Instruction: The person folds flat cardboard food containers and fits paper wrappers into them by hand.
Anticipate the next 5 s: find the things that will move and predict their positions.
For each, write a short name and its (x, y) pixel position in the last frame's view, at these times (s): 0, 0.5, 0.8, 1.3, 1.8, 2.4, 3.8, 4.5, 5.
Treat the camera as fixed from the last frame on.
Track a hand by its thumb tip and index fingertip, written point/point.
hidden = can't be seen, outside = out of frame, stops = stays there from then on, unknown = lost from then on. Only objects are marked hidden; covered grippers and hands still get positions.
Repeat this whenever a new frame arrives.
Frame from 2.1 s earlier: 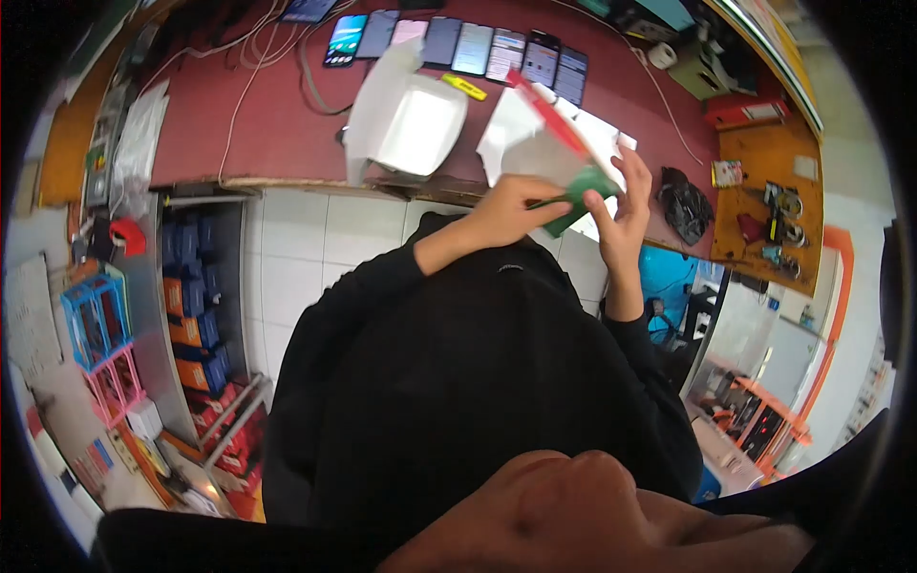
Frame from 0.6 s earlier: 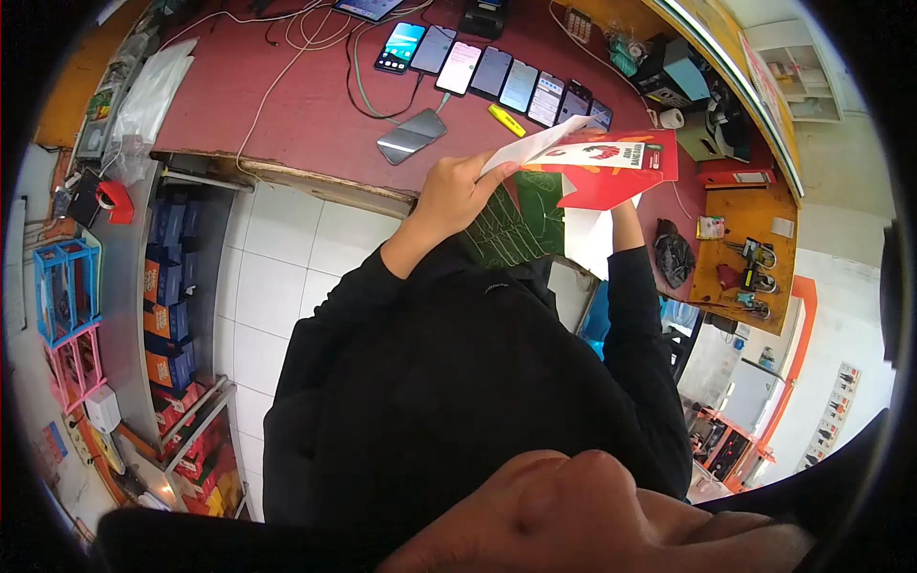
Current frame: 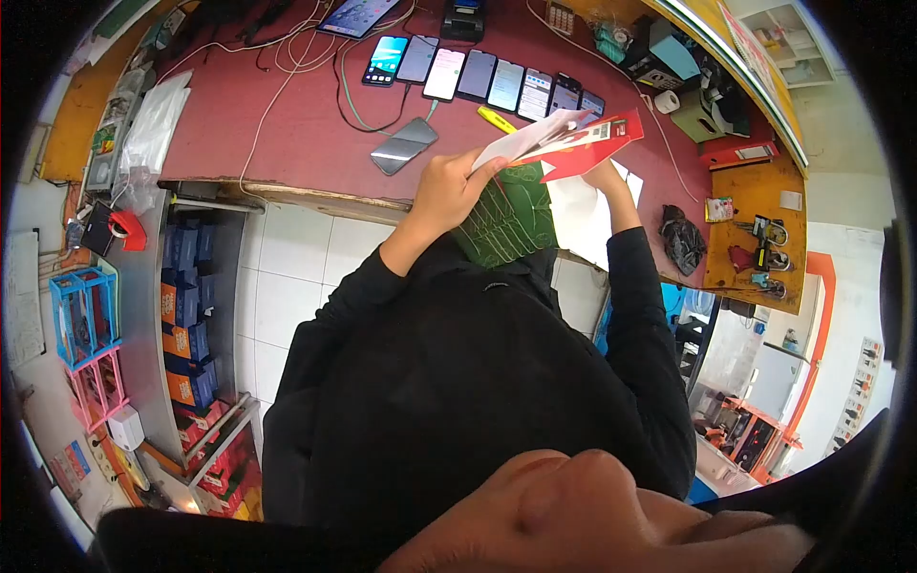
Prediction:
stack of nested green and red cardboard containers: (502, 208) (499, 211) (502, 215) (505, 216) (503, 223) (495, 219) (317, 100) (273, 112) (273, 112)
green and red cardboard food container: (567, 160) (557, 162) (557, 165) (545, 176) (544, 178) (543, 165) hidden hidden hidden
left hand: (503, 163)/(496, 157) (496, 165)/(489, 163) (496, 167)/(492, 165) (505, 169)/(495, 169) (513, 170)/(501, 172) (501, 161)/(490, 163) (259, 142)/(253, 136) (312, 148)/(266, 138) (573, 256)/(584, 237)
right hand: (574, 150)/(567, 138) (547, 154)/(540, 131) (558, 154)/(548, 143) (543, 172)/(554, 167) (520, 192)/(537, 189) (496, 186)/(505, 193) (593, 142)/(578, 148) (623, 229)/(618, 227) (636, 297)/(631, 295)

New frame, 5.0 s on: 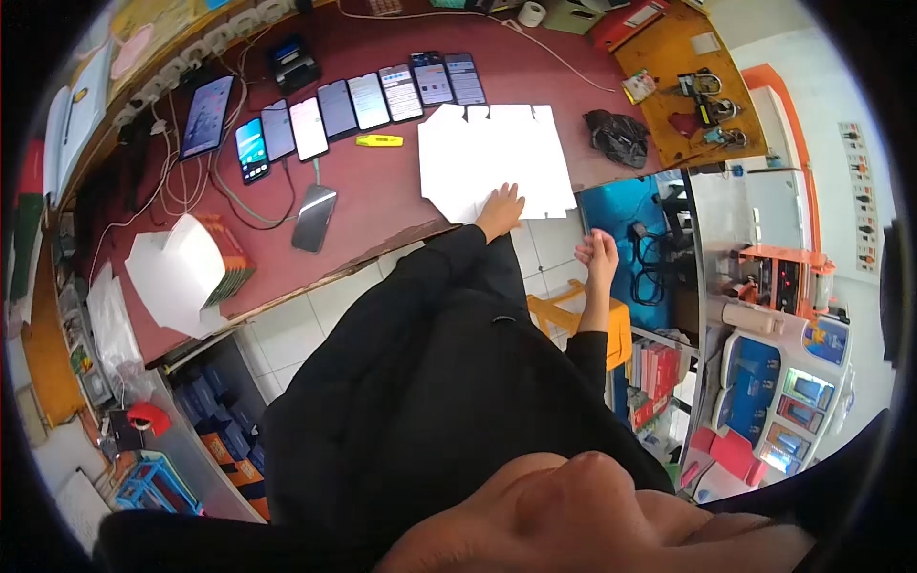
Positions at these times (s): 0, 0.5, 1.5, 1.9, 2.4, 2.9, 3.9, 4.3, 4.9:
green and red cardboard food container: (494, 160) (538, 201) (460, 214) (462, 206) (432, 174) (367, 188) (362, 187) (341, 180) (332, 176)
left hand: (520, 221)/(521, 197) (538, 200)/(540, 204) (454, 223)/(472, 215) (449, 201)/(467, 195) (411, 169)/(415, 156) (345, 182)/(335, 186) (447, 199)/(421, 165) (346, 154)/(362, 143) (373, 173)/(386, 164)
right hand: (598, 232)/(593, 230) (601, 175)/(619, 151) (467, 176)/(473, 162) (468, 170)/(464, 164) (457, 200)/(452, 155) (409, 224)/(404, 193) (443, 138)/(392, 125) (414, 192)/(378, 197) (410, 190)/(395, 173)

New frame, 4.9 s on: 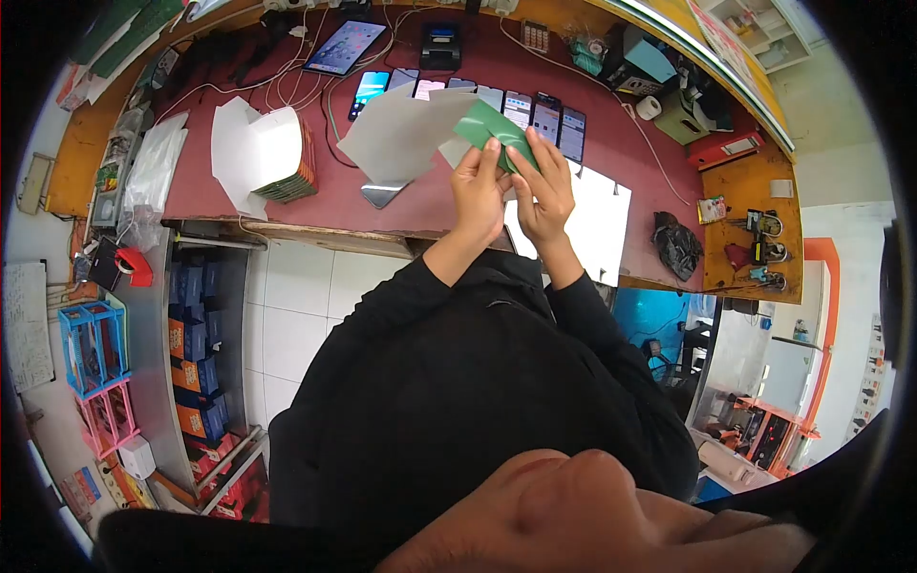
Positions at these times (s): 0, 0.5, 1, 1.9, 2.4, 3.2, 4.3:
stack of nested green and red cardboard containers: (264, 156) (264, 156) (264, 156) (264, 156) (305, 146) (474, 225) (480, 228)
green and red cardboard food container: (447, 136) (531, 209) (522, 252) (621, 214) (597, 196) (520, 188) (523, 202)
left hand: (490, 145)/(503, 144) (514, 214)/(524, 225) (514, 270)/(522, 273) (242, 197)/(216, 206) (272, 161)/(262, 160) (457, 197)/(454, 198) (469, 190)/(462, 194)
right hand: (512, 173)/(510, 151) (561, 181)/(555, 161) (530, 265)/(534, 251) (618, 199)/(616, 187) (612, 174)/(613, 163) (534, 164)/(539, 162) (533, 187)/(545, 178)

